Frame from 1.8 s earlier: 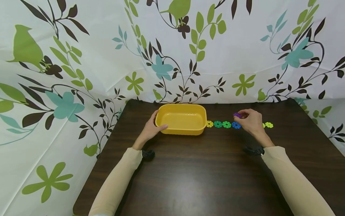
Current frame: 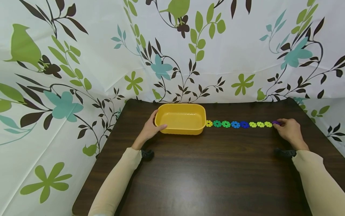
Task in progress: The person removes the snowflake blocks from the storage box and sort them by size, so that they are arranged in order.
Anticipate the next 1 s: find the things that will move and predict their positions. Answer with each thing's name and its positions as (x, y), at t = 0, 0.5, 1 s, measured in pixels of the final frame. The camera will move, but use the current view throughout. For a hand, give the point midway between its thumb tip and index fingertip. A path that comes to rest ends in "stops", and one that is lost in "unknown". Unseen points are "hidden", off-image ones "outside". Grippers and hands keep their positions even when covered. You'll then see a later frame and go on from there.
right hand: (280, 124) (282, 121) (279, 116)

